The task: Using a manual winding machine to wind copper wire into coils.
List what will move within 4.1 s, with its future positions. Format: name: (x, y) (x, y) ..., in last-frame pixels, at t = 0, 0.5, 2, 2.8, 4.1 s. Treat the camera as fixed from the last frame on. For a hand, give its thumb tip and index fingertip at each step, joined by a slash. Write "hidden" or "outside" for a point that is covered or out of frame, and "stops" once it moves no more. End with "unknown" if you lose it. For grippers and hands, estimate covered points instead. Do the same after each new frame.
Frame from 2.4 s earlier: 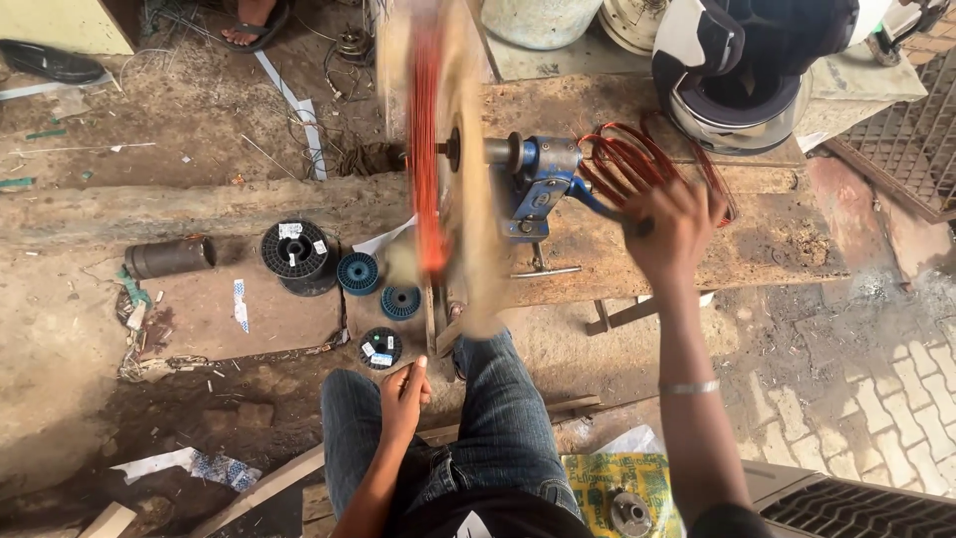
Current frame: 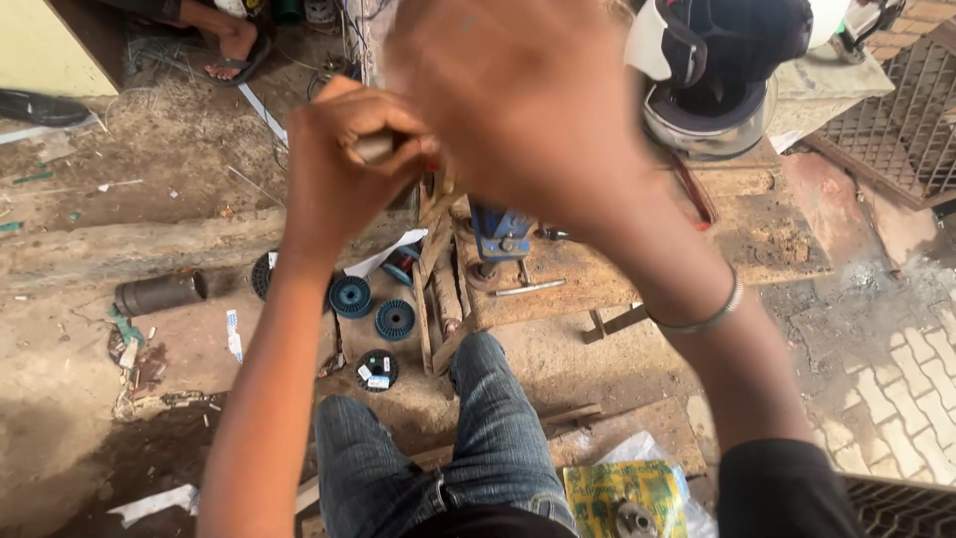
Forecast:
wooden winding frame with copper coil: (438, 194) (450, 181) (420, 253) (415, 270) (415, 270)
left hand: (433, 139)/(426, 139) (442, 147)/(438, 131) (355, 125)/(371, 100) (385, 135)/(389, 140) (429, 246)/(433, 236)
right hand: (375, 113)/(401, 68) (519, 141)/(542, 121) (400, 115)/(391, 118) (454, 177)/(460, 167) (534, 171)/(545, 155)

